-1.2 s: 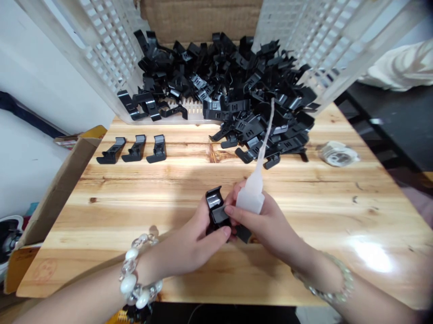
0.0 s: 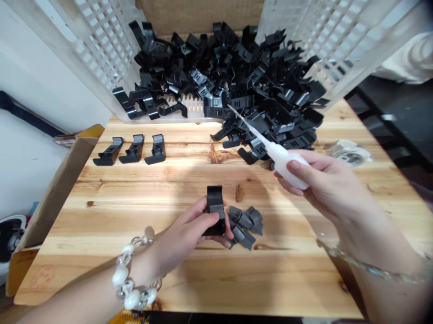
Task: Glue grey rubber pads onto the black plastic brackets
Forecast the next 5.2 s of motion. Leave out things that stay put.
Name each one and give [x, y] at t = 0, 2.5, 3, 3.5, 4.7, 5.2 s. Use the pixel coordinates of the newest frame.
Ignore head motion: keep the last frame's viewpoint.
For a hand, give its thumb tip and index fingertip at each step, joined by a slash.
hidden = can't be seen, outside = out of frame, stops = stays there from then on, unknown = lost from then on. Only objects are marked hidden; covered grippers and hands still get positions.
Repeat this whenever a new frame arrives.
white glue bottle with long nozzle: [287, 165] hidden hidden [343, 177] hidden [334, 167]
black plastic bracket: [215, 210] [224, 222] [222, 222] [222, 221] [220, 217] [220, 216]
grey rubber pad: [216, 212] [226, 226] [224, 222] [223, 221] [221, 219] [220, 218]
left hand: [221, 211]/[227, 209] [230, 227]/[233, 228] [230, 224]/[231, 227] [229, 224]/[233, 224] [225, 220]/[229, 224] [225, 219]/[230, 218]

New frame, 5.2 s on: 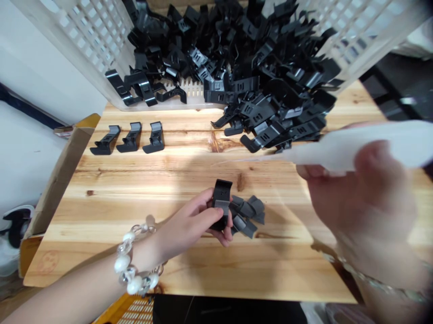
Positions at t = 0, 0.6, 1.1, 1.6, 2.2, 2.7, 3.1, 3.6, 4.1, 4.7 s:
white glue bottle with long nozzle: [352, 148] [284, 165] [251, 199] [266, 188] [256, 199] [252, 206] [259, 194] [259, 190] [259, 190] [283, 161]
black plastic bracket: [221, 204] [219, 202] [221, 205] [226, 211] [226, 213] [226, 212] [227, 212] [227, 212] [228, 212] [213, 196]
grey rubber pad: [221, 207] [221, 206] [224, 207] [234, 195] [230, 199] [229, 197] [229, 197] [230, 197] [230, 198] [217, 179]
left hand: [226, 207]/[232, 207] [226, 206]/[232, 202] [229, 209]/[232, 208] [233, 215]/[232, 216] [235, 218]/[233, 216] [234, 218]/[232, 224] [234, 218]/[233, 217] [233, 219]/[236, 216] [234, 219]/[236, 216] [212, 189]/[214, 196]
right hand: [358, 141]/[349, 142] [270, 171]/[274, 166] [230, 206]/[230, 205] [239, 193]/[244, 195] [239, 200]/[240, 201] [239, 202]/[238, 201] [237, 196]/[244, 194] [235, 196]/[243, 193] [235, 195]/[243, 192] [255, 167]/[264, 165]

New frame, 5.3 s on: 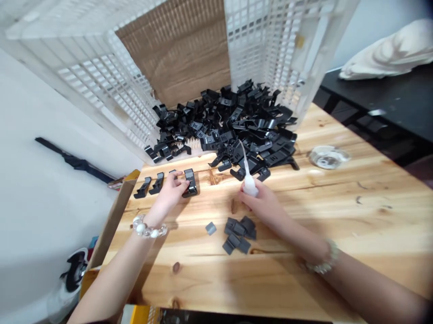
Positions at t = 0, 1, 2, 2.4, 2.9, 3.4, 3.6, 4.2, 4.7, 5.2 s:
white glue bottle with long nozzle: [250, 185] [250, 183] [239, 195] [240, 200] [241, 208] [236, 204] [232, 208] [239, 206] stops
black plastic bracket: [216, 160] [216, 160] [214, 211] [198, 213] [212, 223] [213, 225] [209, 221] stops
grey rubber pad: hidden hidden hidden hidden hidden [220, 224] [217, 220] [224, 215] stops
left hand: [190, 181]/[185, 174] [209, 168]/[210, 161] [204, 205]/[206, 195] [199, 199]/[208, 200] [221, 219]/[226, 216] [223, 220]/[224, 220] [220, 216]/[221, 220] [220, 215]/[219, 224] [221, 221]/[214, 221] [222, 220]/[220, 220]
right hand: [238, 193]/[243, 192] [240, 194]/[243, 189] [220, 208]/[229, 202] [227, 219]/[232, 212] [242, 225]/[237, 219] [220, 222]/[229, 216] [214, 226]/[223, 219] [222, 219]/[227, 210] stops

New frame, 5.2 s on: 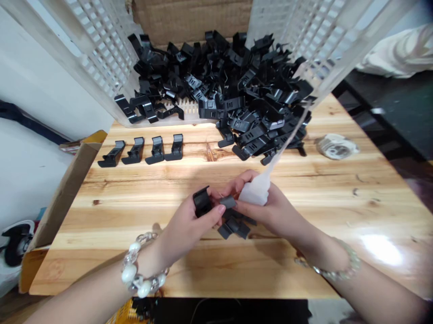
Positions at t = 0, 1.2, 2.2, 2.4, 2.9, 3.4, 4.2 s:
white glue bottle with long nozzle: [256, 190] [237, 202] [272, 156] [289, 145] [314, 156] [316, 163] [314, 164]
black plastic bracket: [203, 203] hidden [211, 200] [212, 201] [214, 203] stops
grey rubber pad: [228, 202] [212, 219] [213, 201] [214, 204] [216, 205] [217, 207] [218, 208]
right hand: [230, 205]/[238, 192] [211, 220]/[223, 209] [271, 150]/[278, 153] [279, 149]/[287, 147] [297, 151]/[311, 156] [293, 160]/[305, 156] [290, 161]/[305, 156]

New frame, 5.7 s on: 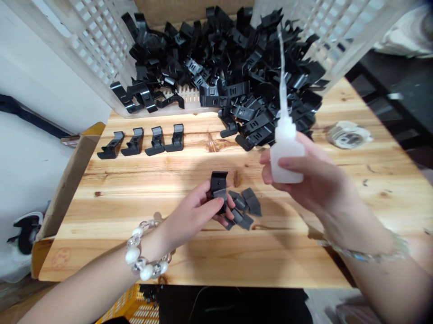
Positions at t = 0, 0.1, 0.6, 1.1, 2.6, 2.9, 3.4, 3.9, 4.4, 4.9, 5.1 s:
white glue bottle with long nozzle: [286, 154] [271, 159] [247, 187] [253, 180] [252, 178] [252, 182] [267, 164] [264, 167] [263, 167] [261, 168] [260, 169]
black plastic bracket: [219, 192] [218, 191] [221, 196] [224, 199] [226, 202] [224, 205] [221, 208] stops
grey rubber pad: [220, 194] [219, 194] [224, 194] [227, 187] [228, 190] [226, 192] [224, 194] stops
left hand: [227, 197]/[231, 188] [227, 196]/[230, 187] [233, 199]/[231, 200] [236, 203]/[234, 203] [238, 207]/[237, 203] [233, 194]/[233, 203] [227, 191]/[229, 196] [228, 192]/[229, 197] [225, 191]/[226, 198] [226, 190]/[230, 191] [226, 191]/[229, 192]
right hand: [272, 160]/[282, 150] [254, 176]/[263, 163] [231, 191]/[234, 193] [232, 185]/[236, 184] [231, 189]/[239, 185] [230, 193]/[236, 189] [239, 176]/[248, 174] [237, 180]/[246, 179] stops

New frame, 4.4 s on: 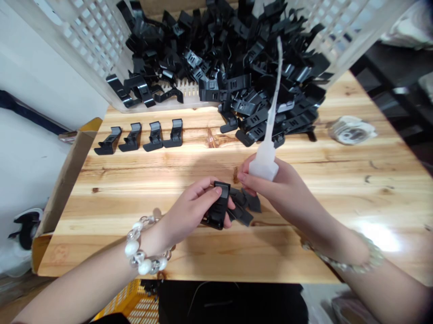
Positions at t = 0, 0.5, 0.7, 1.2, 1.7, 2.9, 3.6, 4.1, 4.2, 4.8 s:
white glue bottle with long nozzle: [264, 162] [262, 163] [261, 164] [261, 165] [259, 163] hidden [285, 144] [265, 163] [260, 174] [268, 163]
black plastic bracket: [219, 204] [219, 205] [219, 205] [217, 205] [218, 203] [200, 133] stops
grey rubber pad: [222, 190] [223, 190] [222, 190] [220, 191] [220, 190] hidden [202, 124] stops
black plastic bracket: hidden hidden hidden hidden hidden hidden [238, 138] [216, 172] [214, 176] [219, 187]
left hand: [225, 187]/[226, 195] [225, 186]/[230, 187] [225, 187]/[229, 188] [227, 188]/[226, 191] [219, 186]/[226, 186] [208, 117]/[209, 114] [233, 158]/[227, 158] [227, 174]/[230, 173] [225, 178]/[227, 179] [228, 189]/[230, 190]

